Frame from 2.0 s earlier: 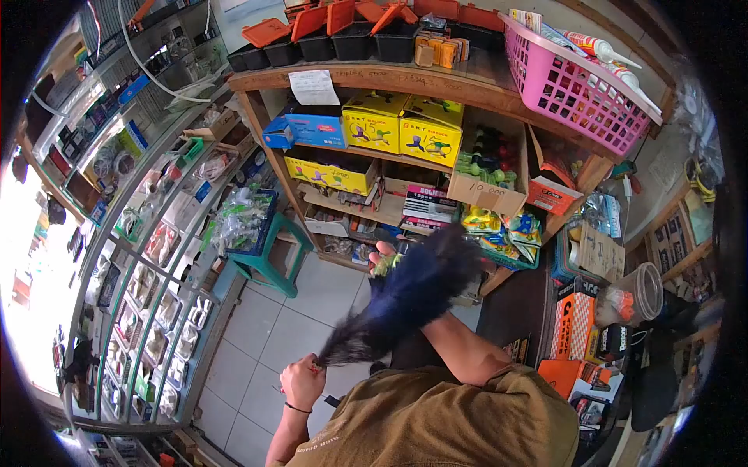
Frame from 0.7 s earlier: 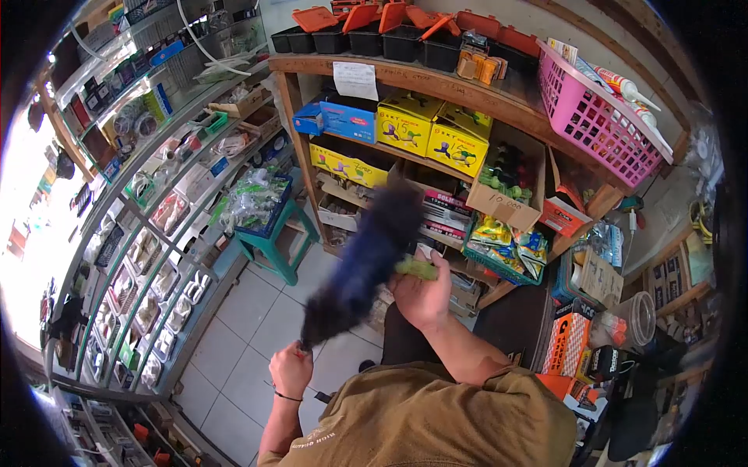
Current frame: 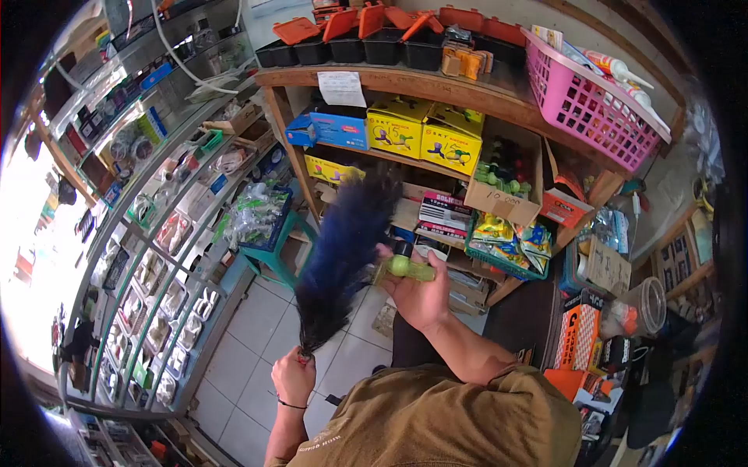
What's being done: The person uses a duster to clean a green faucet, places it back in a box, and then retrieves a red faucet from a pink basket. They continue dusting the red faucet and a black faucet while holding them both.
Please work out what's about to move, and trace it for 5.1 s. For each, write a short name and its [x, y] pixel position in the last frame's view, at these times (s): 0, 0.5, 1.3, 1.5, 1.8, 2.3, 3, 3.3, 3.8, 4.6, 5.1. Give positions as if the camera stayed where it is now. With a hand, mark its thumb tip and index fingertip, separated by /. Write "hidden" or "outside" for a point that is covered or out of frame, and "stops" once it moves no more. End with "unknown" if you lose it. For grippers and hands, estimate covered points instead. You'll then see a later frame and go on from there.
black and blue feather duster: [345, 255] [397, 281] [357, 229] [278, 197] [345, 192] [386, 209] [296, 229] [326, 348] [367, 347] [404, 345] [364, 308]
green and black plastic faucets: [406, 266] [374, 260] [410, 250] [383, 273] [377, 292] [372, 316] [365, 343] [315, 307] [347, 290] [390, 256] [336, 246]
left hand: [310, 360]/[306, 352] [307, 356]/[304, 351] [314, 319]/[307, 323] [341, 289]/[345, 280] [377, 281]/[356, 262] [394, 323]/[381, 297] [344, 326]/[358, 316] [288, 302]/[311, 289] [330, 281]/[353, 271] [370, 245]/[394, 232] [315, 242]/[332, 236]
right hand: [431, 250]/[402, 238] [413, 246]/[377, 243] [435, 235]/[406, 227] [376, 280]/[382, 252] [364, 315]/[374, 269] [362, 298]/[368, 285] [351, 339]/[355, 336] [403, 376]/[410, 366] [442, 378]/[461, 387] [488, 363]/[491, 367] [435, 349]/[454, 357]

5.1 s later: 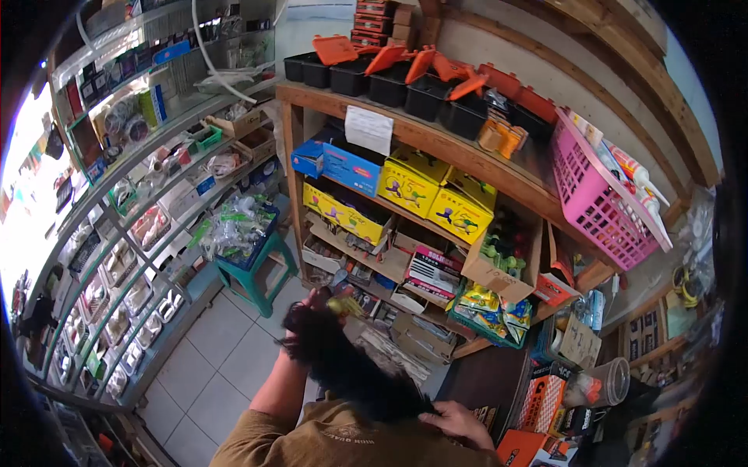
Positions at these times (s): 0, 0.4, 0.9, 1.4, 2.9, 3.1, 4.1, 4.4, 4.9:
black and blue feather duster: [353, 368] [366, 324] [372, 332] [397, 339] [433, 370] [432, 375] [456, 364] [437, 381] [437, 384]
green and black plastic faucets: [337, 306] [306, 299] [313, 292] [352, 307] [462, 296] [467, 302] [482, 288] [484, 314] [479, 318]
left hand: [314, 297]/[334, 296] [291, 281]/[312, 277] [298, 264]/[331, 263] [342, 268]/[374, 267] [438, 271]/[466, 277] [443, 274]/[471, 277] [448, 283]/[476, 287] [461, 289]/[489, 291] [458, 291]/[484, 291]
right hand: [420, 415]/[435, 422] [389, 401]/[403, 418] [397, 406]/[413, 419] [442, 403]/[458, 418] [478, 419]/[482, 431] [479, 423]/[484, 433] [480, 429]/[485, 441] [476, 440]/[486, 450] [480, 438]/[482, 443]

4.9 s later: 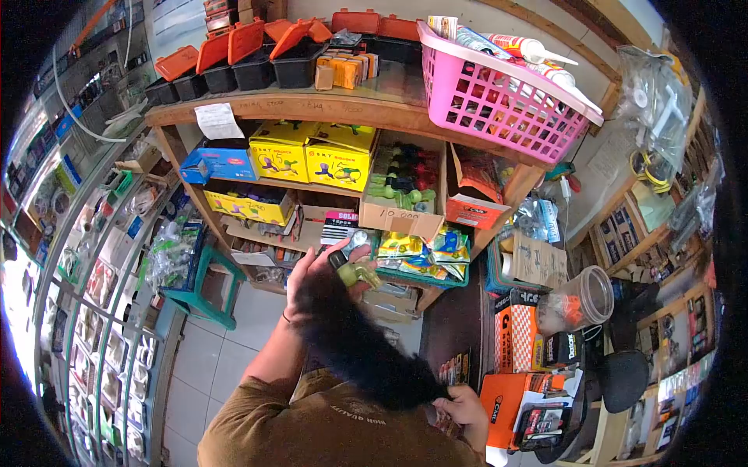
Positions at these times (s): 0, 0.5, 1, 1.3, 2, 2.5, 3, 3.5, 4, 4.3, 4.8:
black and blue feather duster: [362, 350] [368, 332] [368, 323] [407, 305] [388, 309] [394, 315] [402, 303] [404, 301] [404, 305] [395, 312] [421, 298]
green and black plastic faucets: [351, 270] [349, 245] [336, 268] [329, 282] [321, 288] [322, 294] [330, 282] [332, 280] [334, 281] [321, 291] [333, 277]
left hand: [310, 246]/[350, 238] [308, 254]/[344, 241] [303, 253]/[339, 241] [300, 254]/[338, 244] [294, 255]/[333, 244] [305, 252]/[344, 243] [303, 250]/[341, 241] [299, 246]/[342, 237] [304, 247]/[343, 239] [305, 251]/[344, 242] [295, 250]/[335, 240]
right hand: [431, 400]/[440, 404] [431, 396]/[451, 402] [426, 393]/[444, 400] [428, 391]/[445, 399] [430, 391]/[446, 400] [431, 392]/[449, 404] [434, 386]/[440, 397] [430, 387]/[444, 395] [438, 387]/[451, 395] [437, 388]/[451, 397] [437, 379]/[447, 393]

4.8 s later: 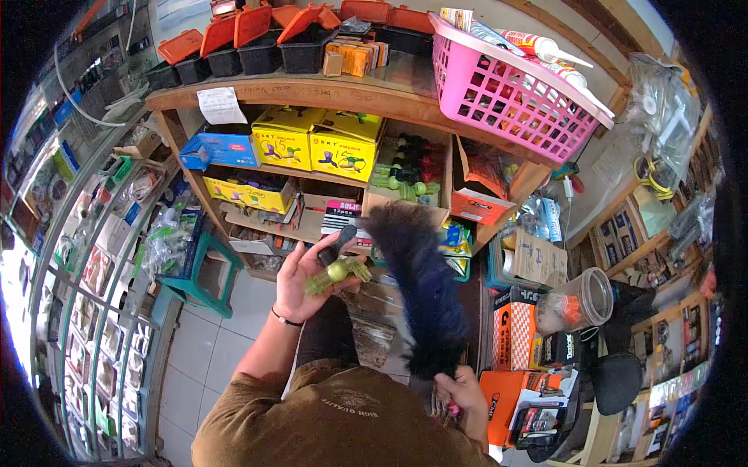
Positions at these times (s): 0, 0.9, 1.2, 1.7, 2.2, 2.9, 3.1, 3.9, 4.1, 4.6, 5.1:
black and blue feather duster: [424, 292] [348, 346] [356, 342] [354, 335] [351, 343] [404, 303] [373, 316] [369, 315] [352, 341] [360, 332] [366, 321]
green and black plastic faucets: [337, 269] [339, 259] [344, 256] [347, 261] [340, 265] [330, 280] [311, 296] [340, 268] [349, 260] [355, 260] [347, 237]
left hand: [298, 240]/[340, 231] [299, 236]/[338, 229] [308, 232]/[347, 227] [305, 239]/[344, 233] [300, 242]/[340, 235] [299, 249]/[338, 241] [294, 252]/[334, 249] [299, 238]/[340, 226] [305, 232]/[354, 229] [316, 229]/[362, 229] [297, 235]/[339, 233]
right hand: [438, 375]/[447, 389] [427, 389]/[442, 394] [428, 389]/[437, 394] [423, 381]/[431, 393] [423, 391]/[436, 398] [426, 385]/[434, 398] [428, 389]/[432, 398] [429, 386]/[433, 394] [424, 387]/[431, 394] [429, 382]/[438, 393] [434, 380]/[450, 385]

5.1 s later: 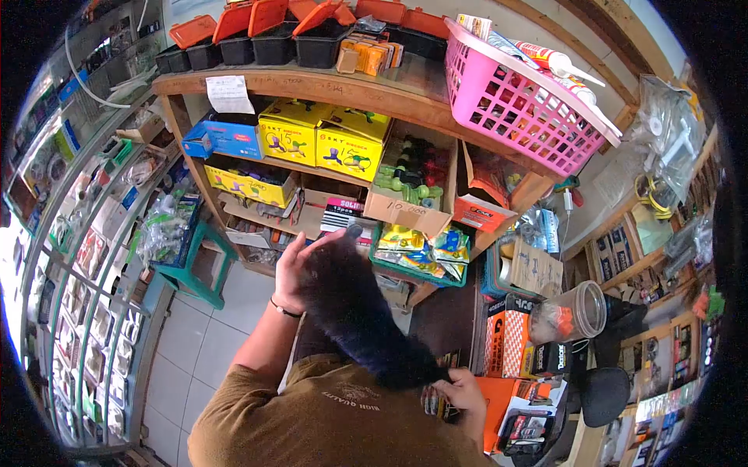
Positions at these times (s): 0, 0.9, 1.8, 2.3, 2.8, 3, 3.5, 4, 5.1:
black and blue feather duster: [362, 321] [424, 296] [377, 308] [367, 314] [356, 319] [348, 332] [343, 335] [376, 308] [363, 328]
green and black plastic faucets: [351, 236] [337, 268] [313, 279] [301, 288] [332, 271] [344, 263] [334, 255] [310, 276] [356, 244]
left hand: [301, 231]/[343, 231] [313, 247]/[344, 233] [291, 239]/[332, 235] [293, 244]/[330, 239] [296, 241]/[330, 234] [298, 240]/[334, 235] [295, 236]/[333, 232] [306, 230]/[342, 226] [313, 244]/[351, 239]
right hand: [428, 383]/[442, 389] [433, 380]/[441, 390] [427, 386]/[440, 398] [419, 384]/[433, 395] [419, 386]/[432, 397] [419, 388]/[432, 398] [418, 381]/[433, 391] [424, 383]/[428, 390] [422, 393]/[429, 403]

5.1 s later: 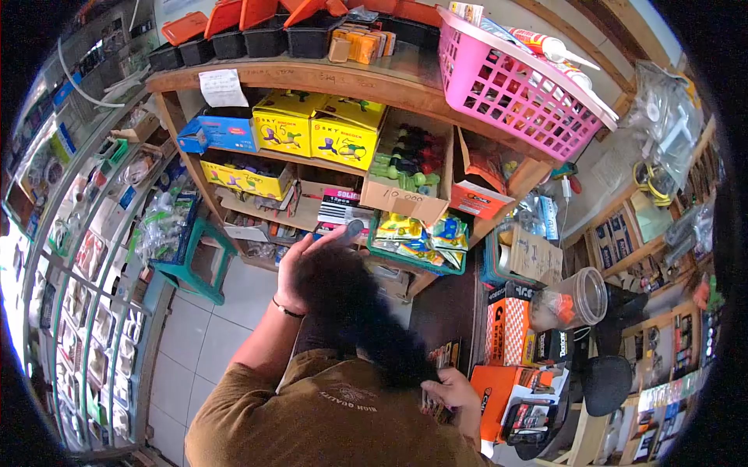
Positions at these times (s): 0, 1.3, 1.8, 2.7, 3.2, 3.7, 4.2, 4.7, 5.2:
black and blue feather duster: [362, 318] [379, 308] [384, 304] [380, 303] [384, 297] [368, 306] [348, 319] [352, 313] [420, 279]
green and black plastic faucets: [352, 231] hidden [325, 276] [328, 269] [328, 266] [332, 255] [337, 244] [348, 231] [341, 265]
left hand: [308, 232]/[346, 226] [316, 231]/[353, 224] [317, 232]/[357, 226] [322, 231]/[360, 225] [312, 228]/[350, 226] [302, 228]/[335, 220] [302, 221]/[337, 216] [318, 209]/[355, 205] [312, 237]/[347, 233]
right hand: [423, 382]/[431, 393] [431, 377]/[435, 385] [432, 378]/[443, 388] [432, 375]/[438, 390] [429, 375]/[435, 388] [421, 379]/[428, 386] [420, 365]/[429, 377] [427, 362]/[434, 366] [434, 358]/[440, 369]

